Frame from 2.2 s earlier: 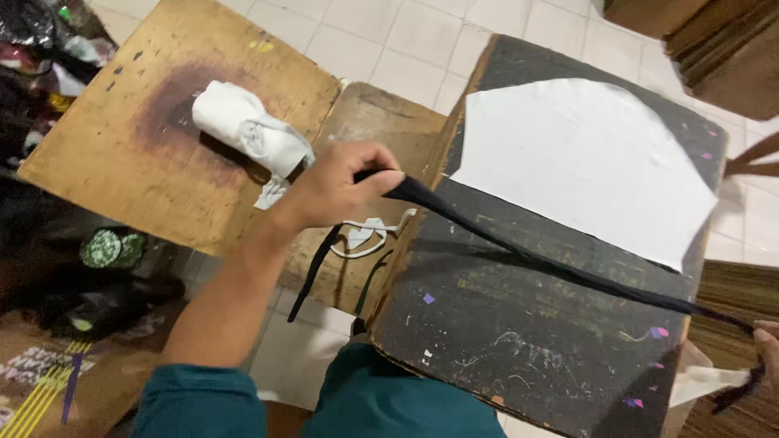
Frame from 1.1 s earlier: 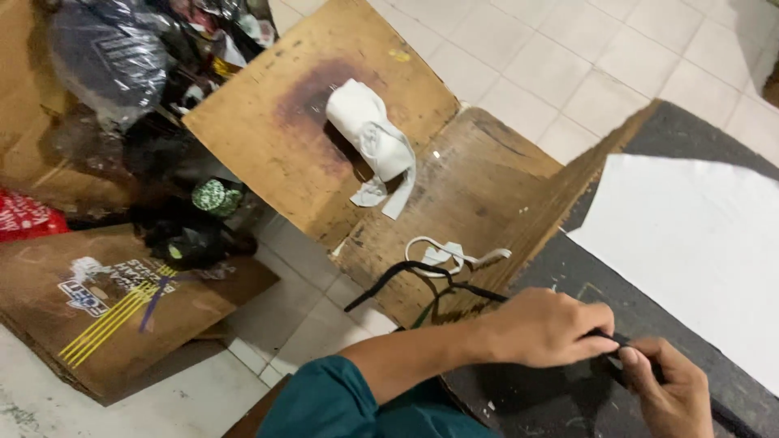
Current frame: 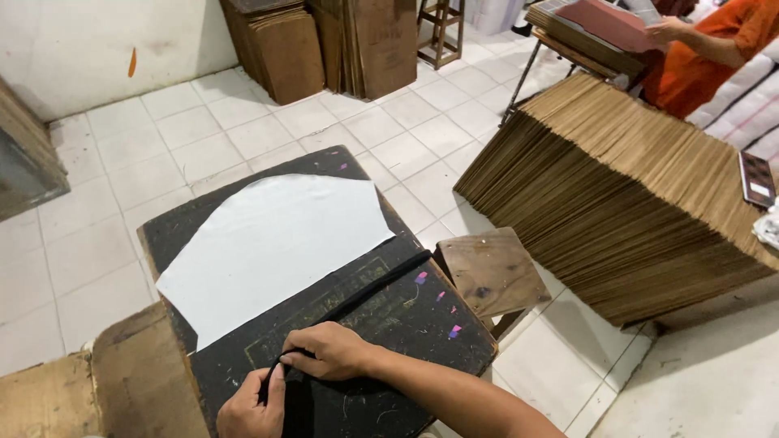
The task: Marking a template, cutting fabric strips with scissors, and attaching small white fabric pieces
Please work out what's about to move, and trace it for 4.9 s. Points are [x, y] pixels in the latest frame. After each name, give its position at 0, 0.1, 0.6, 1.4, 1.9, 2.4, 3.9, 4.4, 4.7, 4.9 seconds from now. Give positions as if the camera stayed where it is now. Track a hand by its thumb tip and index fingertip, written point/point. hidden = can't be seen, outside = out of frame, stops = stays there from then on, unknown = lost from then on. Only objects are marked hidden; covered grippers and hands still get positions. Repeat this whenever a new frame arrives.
long black fabric strip: [341, 310] [343, 309] [345, 308] [341, 313] [340, 316] [340, 312] [338, 316] [359, 297] stops
left hand: [281, 369]/[283, 381] [282, 368]/[282, 381] [278, 367]/[282, 381] [272, 366]/[272, 372] [279, 371]/[278, 382] [280, 364]/[287, 375] [269, 379]/[279, 377] [291, 322]/[297, 341] [291, 326]/[294, 336] [295, 329]/[296, 334]
right hand: [286, 359]/[288, 355] [286, 360]/[288, 356] [285, 362]/[285, 358] [293, 354]/[290, 357] [291, 356]/[292, 357] [291, 359]/[291, 357] [302, 369]/[304, 368] [308, 325]/[323, 328] [312, 319]/[315, 322] [314, 321]/[316, 327]

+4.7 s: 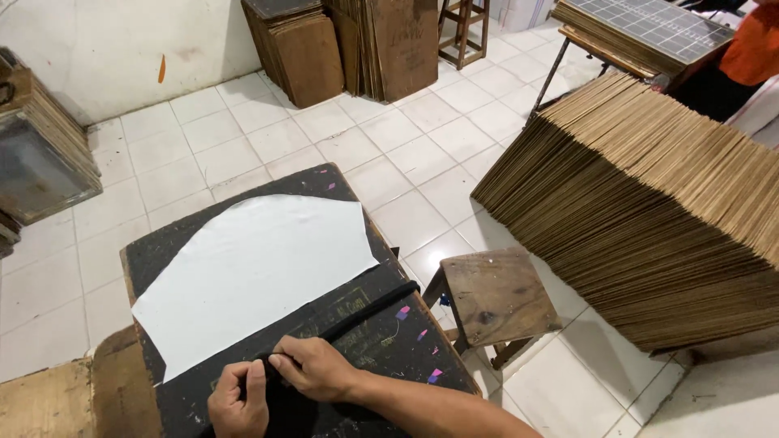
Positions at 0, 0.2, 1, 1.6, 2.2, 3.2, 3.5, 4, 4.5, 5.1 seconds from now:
long black fabric strip: [331, 333] [333, 337] [333, 333] [320, 340] [315, 344] [318, 343] [320, 343] [323, 341] [312, 348] [328, 338]
left hand: [257, 363]/[262, 373] [261, 367]/[264, 372] [263, 366]/[266, 374] [247, 371]/[253, 378] [248, 374]/[252, 377] [252, 376]/[256, 381] [260, 373]/[259, 377] [255, 372]/[258, 377] [245, 379]/[250, 383] [257, 373]/[262, 375]

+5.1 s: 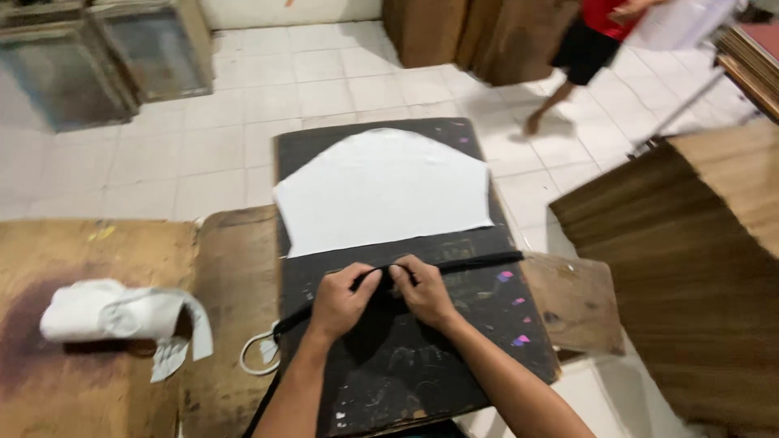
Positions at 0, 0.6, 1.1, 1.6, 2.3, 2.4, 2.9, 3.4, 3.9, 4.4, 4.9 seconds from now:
long black fabric strip: [441, 266] [432, 273] [436, 274] [417, 281] [413, 282] [416, 281] [411, 282] [406, 279] [396, 281] stops
black scissors: hidden hidden [510, 25] [510, 25] [456, 146] [460, 142] [444, 325] [442, 345] [439, 365] [400, 361] [351, 379]
left hand: [379, 271]/[378, 275] [376, 277]/[366, 297] [377, 284]/[373, 297] [375, 285]/[366, 304] [373, 282]/[362, 300] [371, 280]/[372, 293] [365, 277]/[364, 295] [365, 283]/[359, 302] [343, 293]/[337, 316] [356, 318]/[342, 341] [330, 335]/[312, 361]
right hand: [395, 267]/[392, 272] [398, 267]/[397, 267] [401, 266]/[398, 262] [496, 167]/[485, 167] [454, 143]/[447, 145] [475, 153]/[449, 161] [457, 407]/[455, 404] unknown

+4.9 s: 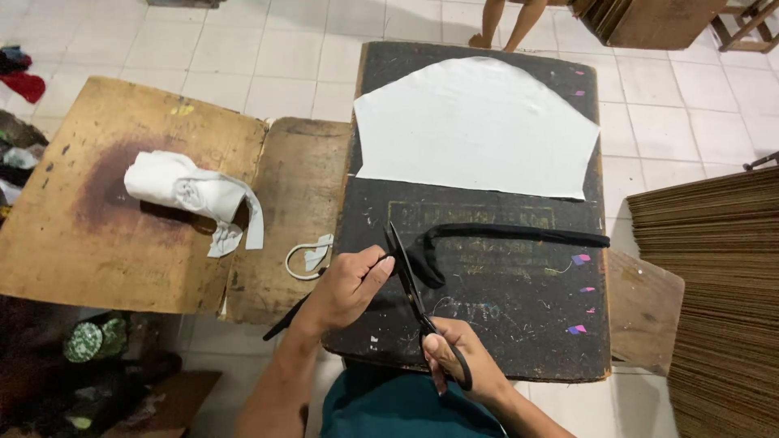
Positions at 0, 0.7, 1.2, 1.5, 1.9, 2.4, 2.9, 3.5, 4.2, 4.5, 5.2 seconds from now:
long black fabric strip: [453, 231] [451, 230] [450, 231] [450, 231] [450, 231] [450, 231] [450, 231] [450, 231] [450, 231] [479, 229] [436, 235]
short black fabric offcut: hidden hidden [231, 322] [92, 304] [49, 202] [177, 252] [238, 295] [233, 248] stops
black scissors: [417, 310] [306, 338] [352, 308] [312, 298] [298, 280] [192, 255] [218, 261] [219, 271] stops
left hand: [390, 261]/[366, 280] [341, 293]/[318, 315] [266, 254]/[252, 280] outside/[28, 132] outside [166, 275]/[177, 280] [262, 311]/[266, 304] [220, 276]/[223, 277] [344, 264]/[342, 236] [367, 262]/[361, 258] [249, 221]/[244, 216]
right hand: [420, 336]/[432, 360] [372, 362]/[364, 371] [388, 336]/[390, 351] [367, 335]/[375, 338] [335, 316]/[342, 309] [236, 279]/[258, 270] [251, 276]/[248, 266] [230, 196]/[227, 178] [622, 260]/[621, 235] [612, 252]/[606, 232] [650, 256]/[641, 259]

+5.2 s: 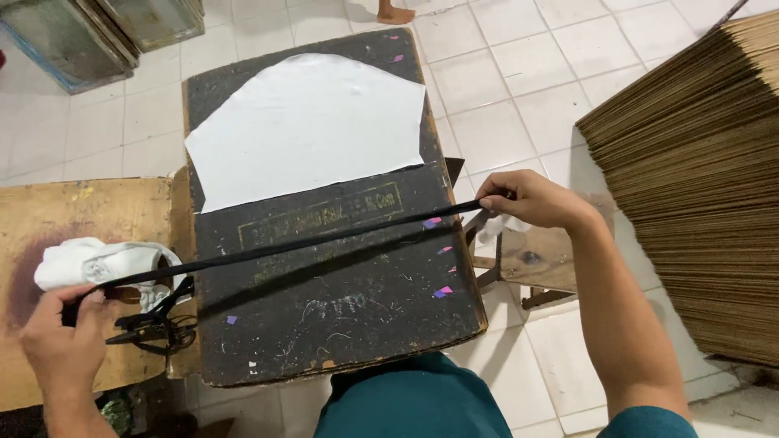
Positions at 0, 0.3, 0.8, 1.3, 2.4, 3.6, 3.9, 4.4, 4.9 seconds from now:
long black fabric strip: [292, 246] [295, 247] [305, 249] [301, 251] [295, 254] [329, 259] [321, 249] [315, 245] [292, 254]
small white fabric scrap: [505, 225] [509, 238] [465, 260] [449, 275] [445, 289] [504, 252] [520, 246] [504, 233] [404, 291]
left hand: [94, 294]/[88, 291] [102, 290]/[97, 284] [396, 265]/[398, 229] [377, 252]/[384, 242] [365, 256]/[373, 258] [240, 275]/[218, 287] [186, 267]/[169, 282] [133, 260]/[132, 263] [374, 269]/[379, 248]
right hand: [482, 203]/[480, 208] [481, 206]/[484, 209] [438, 228]/[430, 223] [448, 244]/[438, 227] [419, 245]/[405, 246] [487, 215]/[488, 229] [498, 201]/[501, 211] [502, 201]/[486, 179] [392, 254]/[386, 248]

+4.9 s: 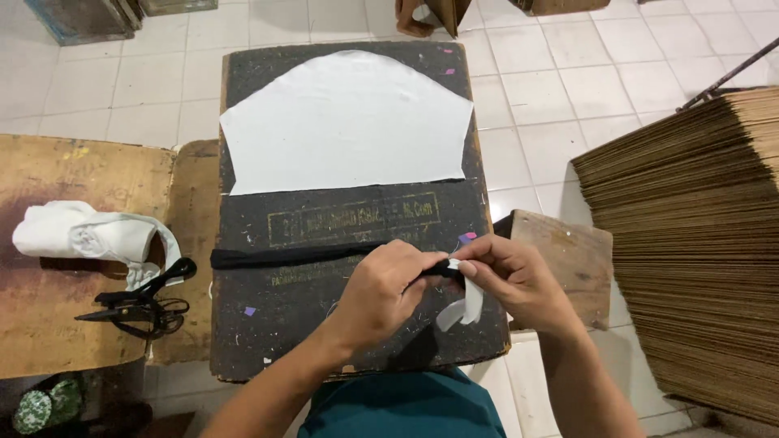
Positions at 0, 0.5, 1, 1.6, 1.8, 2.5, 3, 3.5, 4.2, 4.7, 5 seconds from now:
small white fabric scrap: [465, 304] [460, 256] [444, 255] [429, 254] [429, 253] [430, 253] [430, 250] [432, 253] [431, 245] [422, 246] [430, 245]
left hand: [441, 279]/[445, 258] [433, 277]/[431, 277] [441, 292]/[430, 303] [428, 284]/[428, 282] [417, 288]/[418, 298] [416, 278]/[412, 283] [421, 286]/[419, 277] [421, 284]/[414, 281] [420, 274]/[424, 265] [405, 258]/[408, 253] [413, 269]/[415, 259]
right hand: [456, 265]/[448, 259] [463, 249]/[458, 242] [444, 274]/[438, 271] [442, 284]/[450, 288] [444, 283]/[452, 290] [444, 282]/[447, 288] [437, 279]/[441, 288] [434, 282]/[439, 289] [435, 266]/[435, 277] [442, 264]/[441, 274] [437, 268]/[440, 282]

